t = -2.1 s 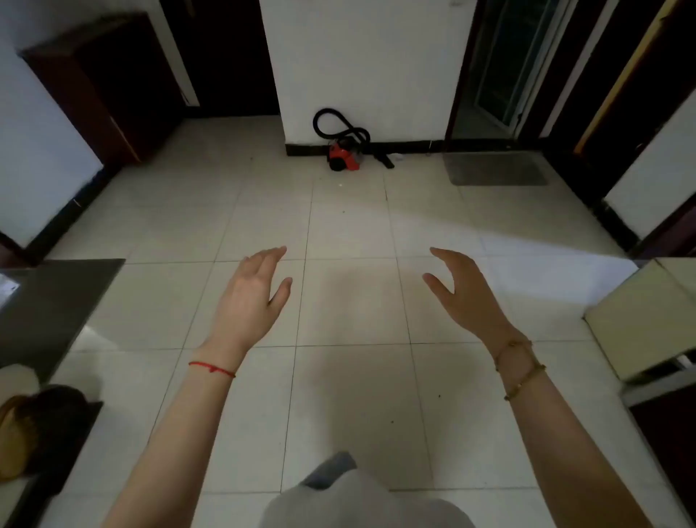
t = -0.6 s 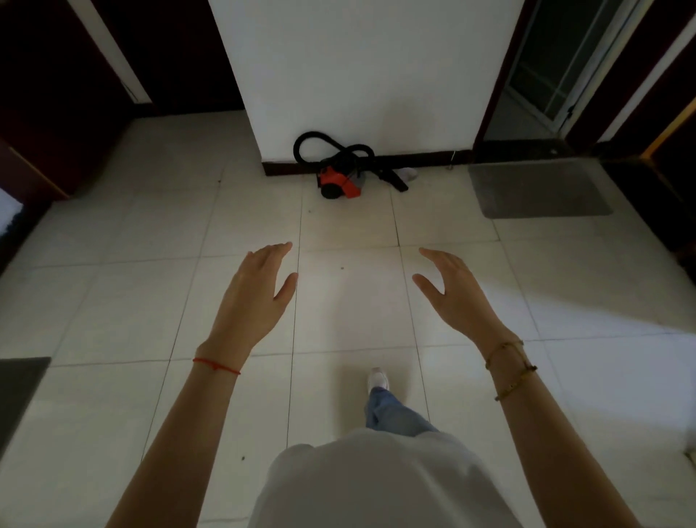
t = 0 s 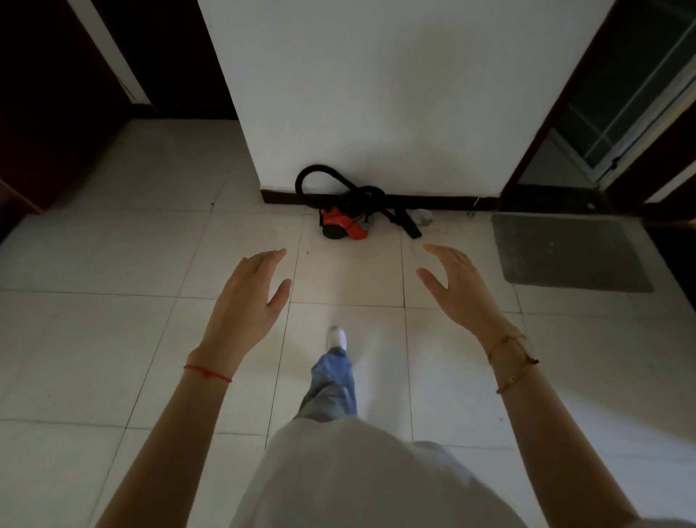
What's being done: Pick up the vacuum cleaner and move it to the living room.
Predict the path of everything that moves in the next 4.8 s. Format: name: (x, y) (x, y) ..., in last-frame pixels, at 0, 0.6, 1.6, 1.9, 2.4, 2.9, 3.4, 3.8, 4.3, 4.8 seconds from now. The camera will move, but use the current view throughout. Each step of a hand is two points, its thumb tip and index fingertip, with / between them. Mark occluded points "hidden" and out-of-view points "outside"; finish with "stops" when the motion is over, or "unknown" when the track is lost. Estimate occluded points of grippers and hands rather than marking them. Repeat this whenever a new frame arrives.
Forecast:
black vacuum hose with wand and nozzle: (337, 176) (337, 176) (337, 176) (337, 176) (334, 172) (331, 176) (329, 181) (329, 183) (327, 181) (345, 150)
left hand: (288, 282)/(282, 250) (310, 110)/(309, 95) (339, 120)/(339, 115) (343, 163)/(343, 157) (346, 200)/(345, 190) (332, 204)/(334, 196) (328, 206)/(330, 198) (329, 206)/(331, 197) (328, 206)/(331, 197) (331, 187)/(333, 181)
right hand: (420, 270)/(427, 245) (386, 121)/(391, 111) (387, 120)/(389, 116) (378, 156)/(380, 152) (364, 190)/(369, 177) (359, 195)/(360, 182) (354, 186)/(356, 187) (349, 189)/(351, 185) (347, 195)/(348, 194) (363, 177)/(364, 176)

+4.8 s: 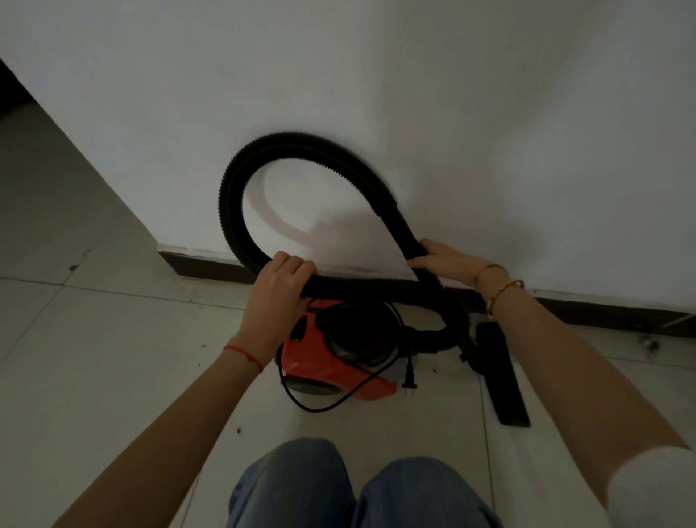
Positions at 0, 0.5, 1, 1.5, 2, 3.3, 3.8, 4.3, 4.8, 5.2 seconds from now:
black vacuum hose with wand and nozzle: (359, 176) (424, 129) (456, 128) (462, 128) (467, 127) (466, 128) (468, 128) (464, 131) stops
black power plug with cord: (409, 380) (409, 380) (409, 380) (409, 380) (409, 380) (409, 380) (409, 380) (409, 380) (433, 375) (421, 331)
left hand: (300, 297)/(309, 279) (299, 255)/(327, 249) (325, 273)/(340, 259) (306, 358)/(300, 331) (337, 331)/(321, 304) (361, 325)/(355, 304) (365, 336)/(373, 309) (383, 335)/(387, 317) (383, 333)/(394, 307) (348, 325)/(352, 306)
right hand: (406, 261)/(409, 253) (417, 301)/(454, 235) (426, 290)/(476, 248) (427, 289)/(478, 257) (436, 290)/(480, 257) stops

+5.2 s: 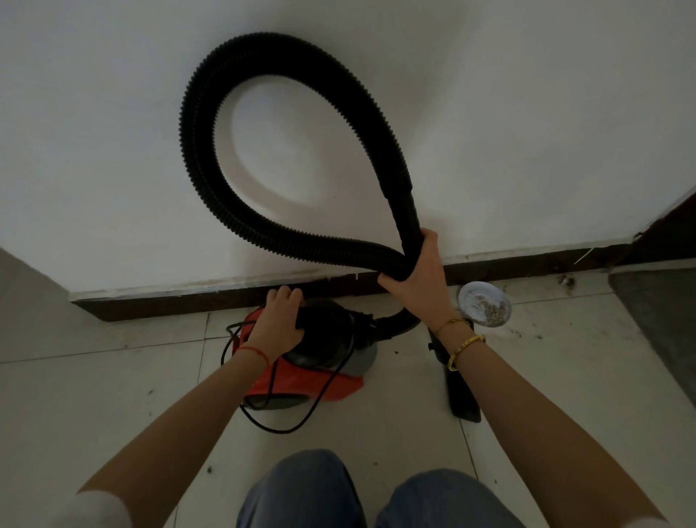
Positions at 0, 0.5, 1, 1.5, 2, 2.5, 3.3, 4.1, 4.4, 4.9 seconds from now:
red and black vacuum cleaner: (310, 351) (308, 353) (308, 354) (307, 364) (250, 429) hidden hidden hidden hidden hidden
black vacuum hose with wand and nozzle: (367, 118) (361, 120) (348, 125) (365, 86) hidden hidden hidden hidden hidden hidden
black power plug with cord: (365, 319) (365, 319) (365, 319) (376, 301) hidden hidden hidden hidden hidden hidden
left hand: (300, 327)/(301, 307) (291, 327)/(287, 306) (311, 324)/(308, 314) (306, 337)/(307, 317) (266, 301)/(254, 275) unknown
right hand: (377, 271)/(406, 234) (372, 272)/(402, 235) (369, 273)/(396, 236) (390, 267)/(414, 224) unknown

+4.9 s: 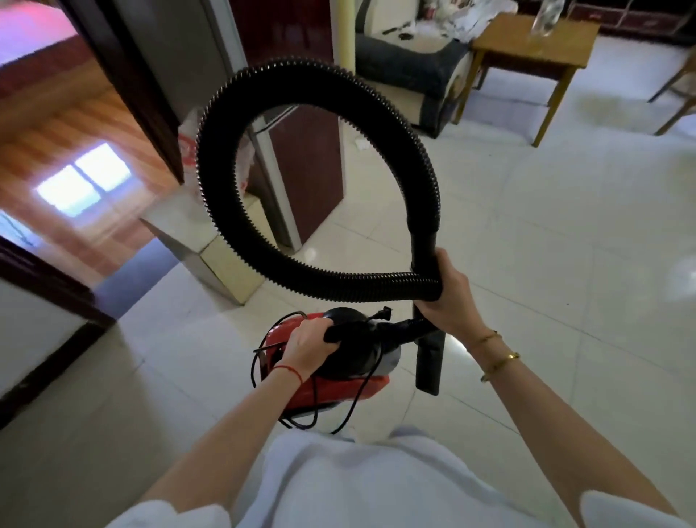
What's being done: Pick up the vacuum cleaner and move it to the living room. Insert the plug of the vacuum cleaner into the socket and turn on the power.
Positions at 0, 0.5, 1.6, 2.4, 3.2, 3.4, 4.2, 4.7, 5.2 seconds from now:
red and black vacuum cleaner: (329, 359) (374, 255) (442, 110) (479, 64) (467, 61) (464, 65) (442, 126) (439, 135) (437, 135)
black vacuum hose with wand and nozzle: (397, 142) (465, 53) outside outside outside outside (461, 42) (457, 58) (456, 59)
black power plug with cord: (383, 315) (420, 219) (479, 80) (506, 36) (487, 36) (482, 42) (453, 107) (450, 117) (450, 113)
left hand: (334, 339)/(332, 340) (379, 230)/(377, 228) (451, 86)/(447, 88) (486, 42)/(483, 44) (476, 41)/(470, 43) (472, 46)/(467, 48) (446, 113)/(442, 114) (444, 122)/(439, 122) (439, 114)/(438, 117)
right hand: (415, 288)/(420, 261) (454, 183)/(462, 160) (505, 41)/(512, 21) outside (502, 3)/outside (496, 11)/(496, 3) (464, 83)/(467, 76) (457, 95)/(460, 86) (455, 96)/(464, 81)

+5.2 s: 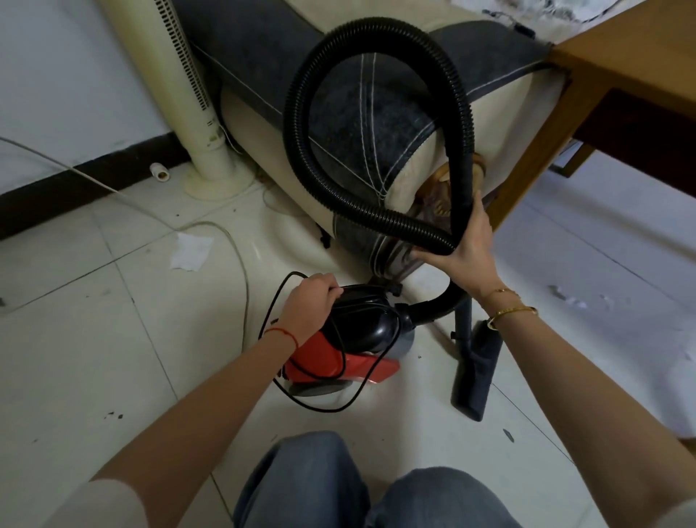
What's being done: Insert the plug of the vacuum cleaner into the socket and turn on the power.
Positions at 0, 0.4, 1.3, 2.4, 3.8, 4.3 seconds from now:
black vacuum hose with wand and nozzle: (448, 87) (253, 92) stops
black power plug with cord: (393, 288) (387, 288) (189, 258) (182, 408) (185, 419) (185, 419)
left hand: (339, 285)/(334, 294) (310, 292)/(303, 304) (207, 399)/(196, 381) (203, 429)/(174, 419) (199, 427)/(163, 410) (241, 337)/(246, 297)
right hand: (413, 249)/(476, 190) (380, 257)/(389, 262) (206, 267)/(209, 289) (177, 399)/(192, 387) (174, 389)/(177, 381) (248, 257)/(248, 251)

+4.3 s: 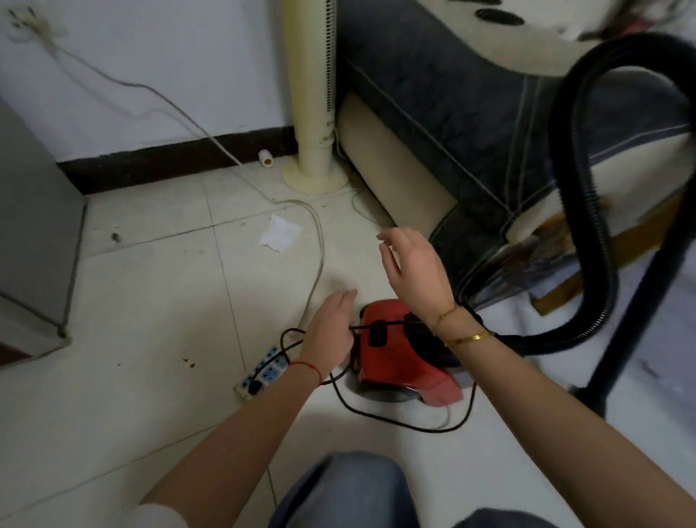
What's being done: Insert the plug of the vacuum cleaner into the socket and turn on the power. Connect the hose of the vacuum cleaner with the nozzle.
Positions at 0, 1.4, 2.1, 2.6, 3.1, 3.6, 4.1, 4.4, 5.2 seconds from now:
black vacuum hose with wand and nozzle: (663, 54) outside outside outside outside outside outside (649, 206) outside
left hand: (340, 322)/(352, 285) (402, 372)/(387, 343) (440, 295)/(441, 265) (661, 247)/outside outside (667, 239)/(676, 237) (614, 273)/(609, 252) (602, 300)/(588, 282) (627, 350)/(627, 337)
right hand: (385, 245)/(383, 241) (561, 240)/(575, 220) (621, 250)/(629, 231) outside (655, 280)/(678, 270) (637, 301)/(647, 277) (590, 319)/(603, 292) (586, 333)/(588, 307) (639, 370)/(638, 356)

